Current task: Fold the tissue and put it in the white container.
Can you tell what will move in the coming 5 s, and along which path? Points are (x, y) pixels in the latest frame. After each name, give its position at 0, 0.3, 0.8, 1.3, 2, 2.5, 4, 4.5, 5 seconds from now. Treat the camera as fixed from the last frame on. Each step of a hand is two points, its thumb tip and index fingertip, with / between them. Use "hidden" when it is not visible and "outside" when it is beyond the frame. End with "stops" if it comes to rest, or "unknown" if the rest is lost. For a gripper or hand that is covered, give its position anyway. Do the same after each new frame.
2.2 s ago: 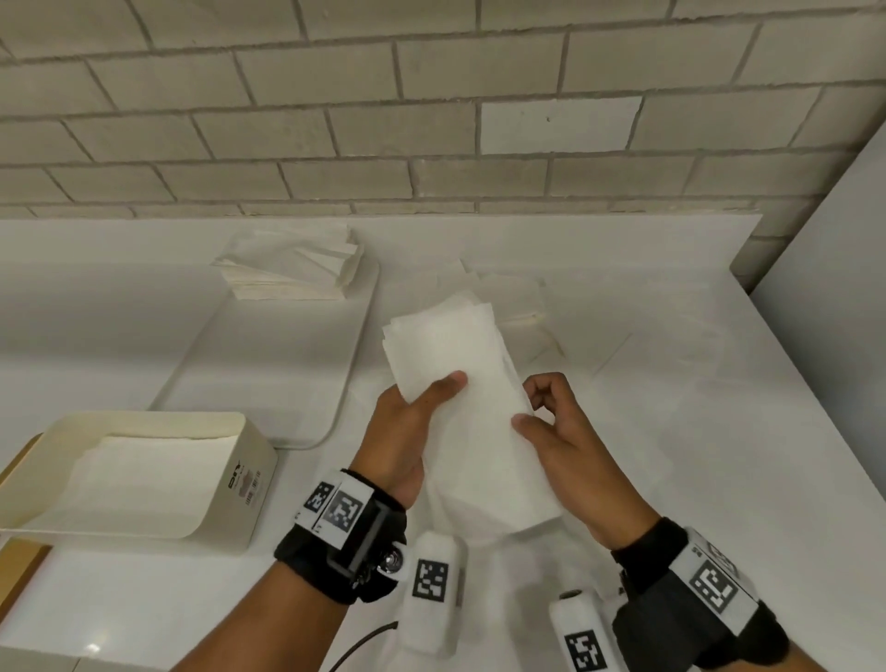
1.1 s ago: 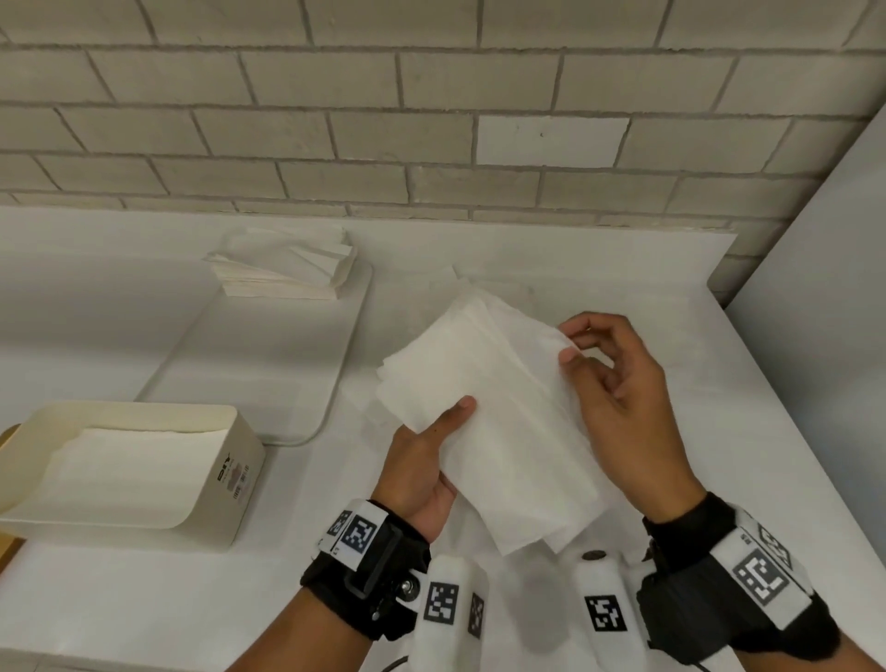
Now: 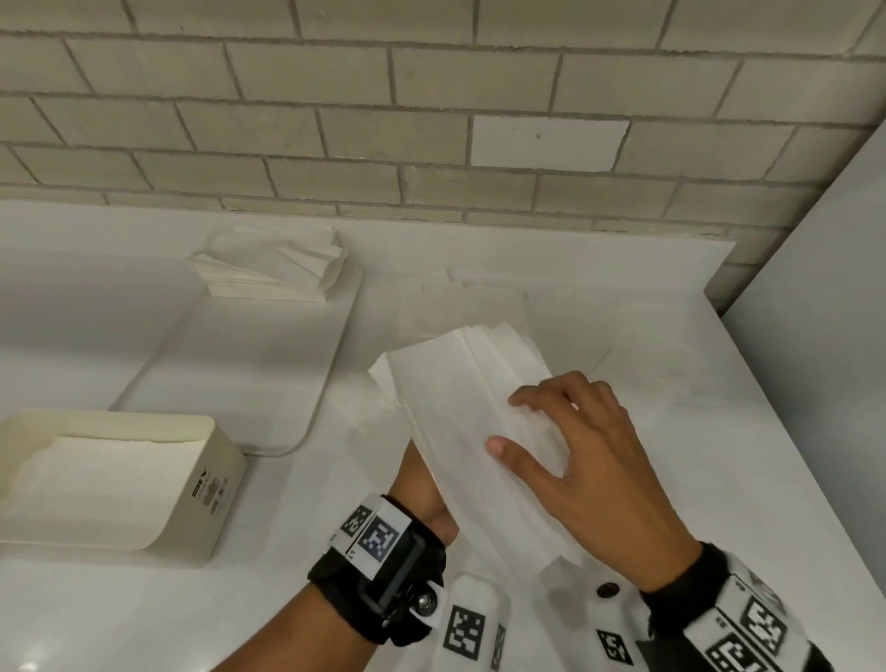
bunch of white tissues: (478, 436) (490, 445) (469, 440) (471, 435) (470, 423) (488, 452) (503, 443) (489, 438) (488, 442)
left hand: (500, 414)/(515, 417) (481, 403)/(480, 414) (497, 405)/(506, 407) (494, 410)/(497, 409) (454, 399)/(461, 400) (446, 393)/(487, 390) (451, 402)/(463, 396) (396, 364)/(475, 366) (504, 424)/(500, 390)
right hand: (495, 444)/(505, 403) (516, 416)/(526, 405) (481, 409)/(485, 401) (501, 413)/(501, 400) (552, 400)/(540, 397) (536, 399)/(528, 372) (572, 394)/(553, 348) (522, 390)/(538, 360) (540, 392)/(522, 394)

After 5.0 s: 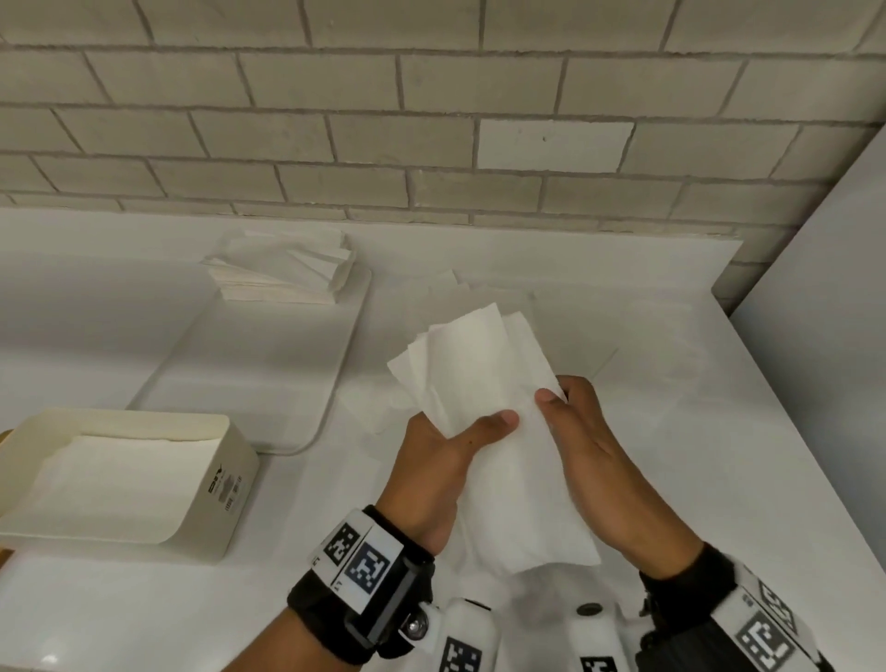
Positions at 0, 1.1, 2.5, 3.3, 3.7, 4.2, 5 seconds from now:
bunch of white tissues: (498, 436) (466, 403) (111, 492) (154, 489) stops
bunch of white tissues: hidden hidden hidden hidden hidden (582, 504) (505, 435)
left hand: (513, 419)/(509, 387) (459, 407)/(469, 383) (24, 488)/(17, 433) (70, 456)/(121, 411) (468, 411)/(494, 398) (562, 490)/(564, 478) (498, 426)/(500, 412)
right hand: (549, 387)/(531, 390) (490, 427)/(476, 400) (163, 464)/(170, 468) (104, 437)/(92, 397) (549, 537)/(551, 479) (597, 466)/(599, 496) (644, 399)/(631, 393)

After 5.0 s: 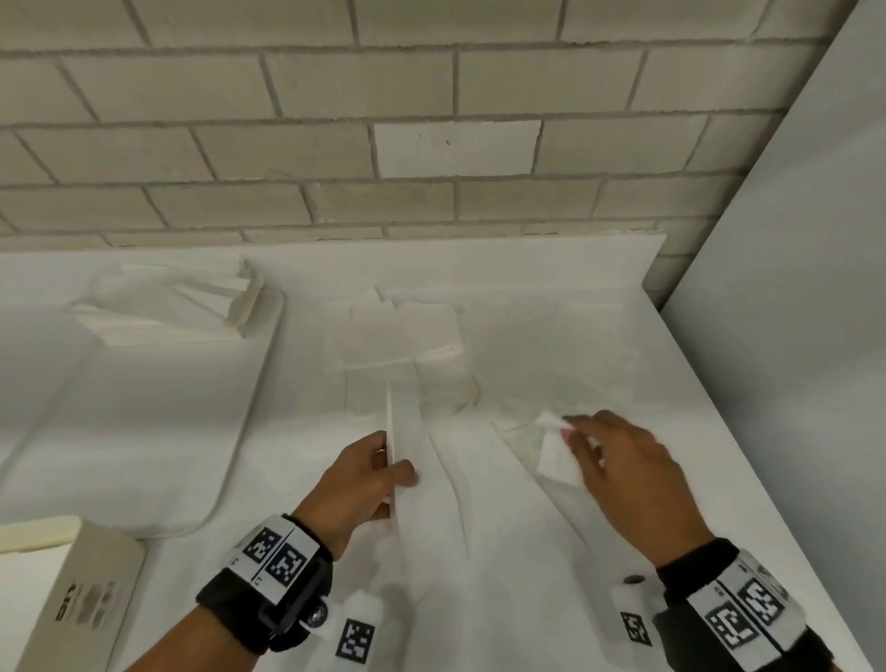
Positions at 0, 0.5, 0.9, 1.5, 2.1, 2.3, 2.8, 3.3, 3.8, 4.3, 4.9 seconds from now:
bunch of white tissues: (426, 485) (436, 488) (435, 497) (368, 497) (430, 477) (403, 482) (427, 522) (464, 479) (469, 481) (209, 442) (290, 457)
left hand: (417, 476)/(421, 458) (451, 491)/(461, 479) (411, 442)/(456, 456) (350, 458)/(365, 457) (417, 436)/(425, 430) (389, 442)/(396, 440) (387, 426)/(437, 456) (464, 480)/(471, 455) (448, 477)/(455, 461) (56, 437)/(83, 406) (162, 513)/(187, 490)
right hand: (568, 432)/(557, 421) (453, 575)/(425, 556) (439, 590)/(404, 542) (483, 495)/(484, 459) (435, 429)/(447, 401) (495, 397)/(490, 366) (466, 524)/(435, 523) (478, 475)/(462, 451) (486, 499)/(471, 452) (191, 503)/(176, 475) (166, 505)/(126, 464)

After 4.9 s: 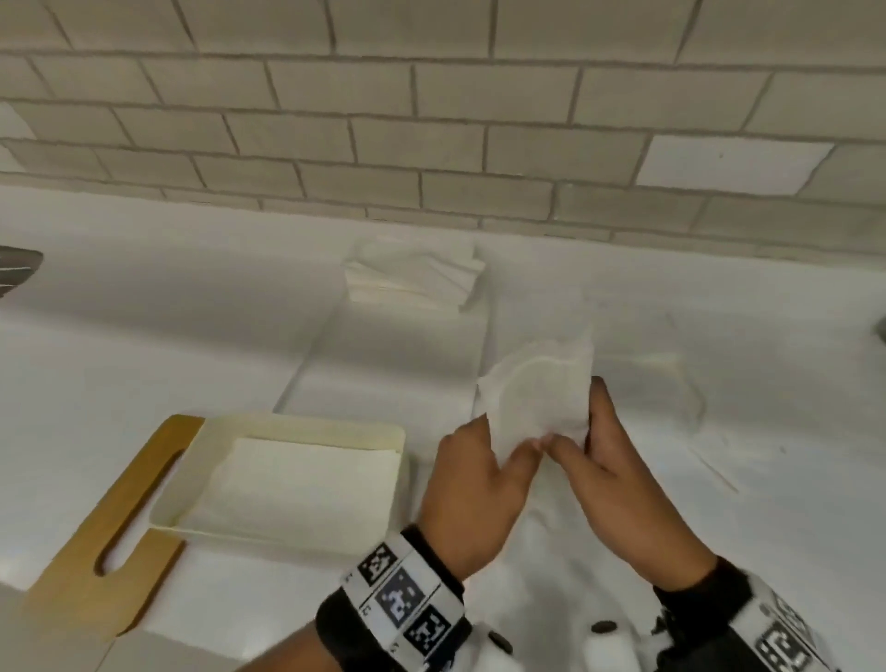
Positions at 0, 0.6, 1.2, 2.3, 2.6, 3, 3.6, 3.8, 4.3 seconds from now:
bunch of white tissues: (540, 423) (565, 450) (290, 460) (306, 510) (278, 488) stops
bunch of white tissues: hidden hidden hidden hidden hidden hidden (785, 395) (728, 396) (743, 431)
left hand: (537, 435)/(549, 423) (572, 468)/(583, 451) (193, 430)/(172, 376) (277, 470)/(287, 437) (550, 269)/(547, 260) (738, 406)/(744, 406) (771, 378)/(749, 373) (736, 351)/(717, 350) (707, 403)/(704, 394)
right hand: (544, 430)/(538, 388) (580, 474)/(595, 422) (330, 452)/(299, 423) (344, 500)/(299, 454) (653, 401)/(638, 363) (795, 454)/(762, 431) (865, 371)/(853, 378) (798, 413)/(784, 396) (830, 395)/(815, 399)

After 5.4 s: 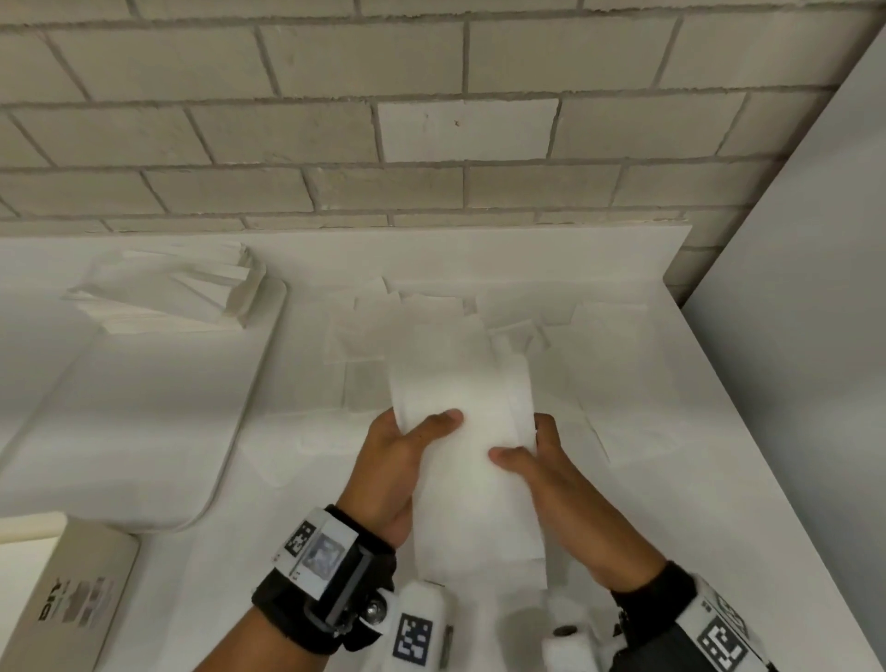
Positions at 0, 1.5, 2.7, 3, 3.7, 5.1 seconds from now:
bunch of white tissues: (468, 457) (535, 469) outside outside (3, 592) (3, 592)
bunch of white tissues: hidden hidden hidden hidden (493, 439) (463, 453)
left hand: (458, 417)/(465, 400) (490, 477)/(514, 428) outside outside (446, 436)/(464, 382) (459, 411)/(487, 441)
right hand: (490, 440)/(494, 420) (523, 486)/(512, 444) outside outside (528, 422)/(520, 420) (481, 490)/(453, 433)

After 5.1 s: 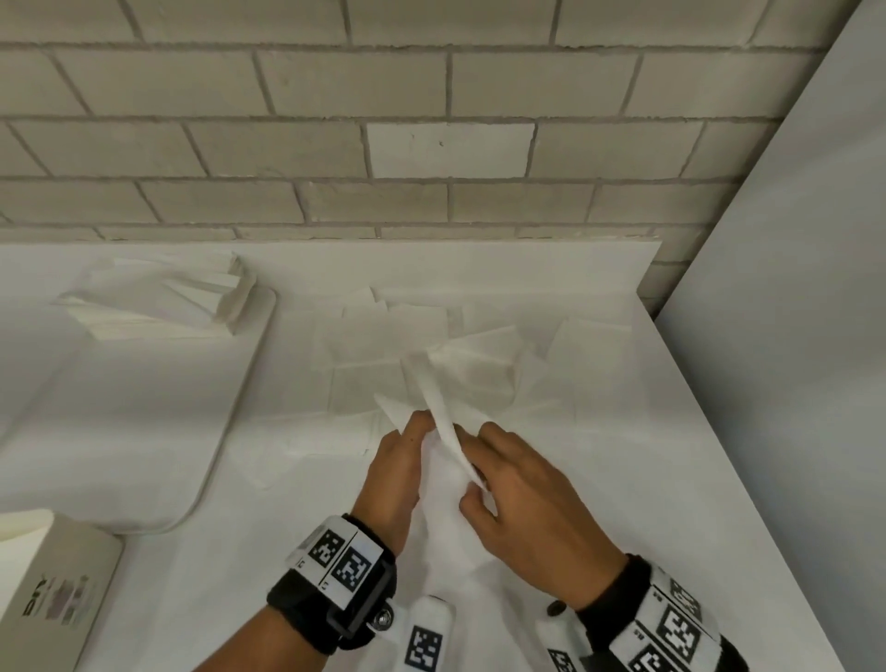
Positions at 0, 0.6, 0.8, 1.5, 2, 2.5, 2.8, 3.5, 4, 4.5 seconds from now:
bunch of white tissues: (443, 450) (486, 433) (483, 511) (463, 502) (460, 489) (470, 412) (418, 480) (374, 536) (387, 519) (396, 526)
left hand: (440, 411)/(467, 440) (483, 454)/(479, 428) (490, 524)/(503, 509) (447, 506)/(490, 392) (439, 501)/(454, 480) (469, 434)/(471, 396) (411, 457)/(378, 385) (357, 520)/(362, 471) (373, 530)/(379, 502) (377, 513)/(389, 485)
right hand: (460, 485)/(434, 432) (607, 438)/(598, 404) (612, 444)/(596, 437) (594, 369)/(621, 358) (622, 355)/(624, 344) (488, 419)/(521, 300) (483, 421)/(467, 409) (394, 515)/(391, 477) (390, 547)/(377, 503) (412, 525)/(406, 493)

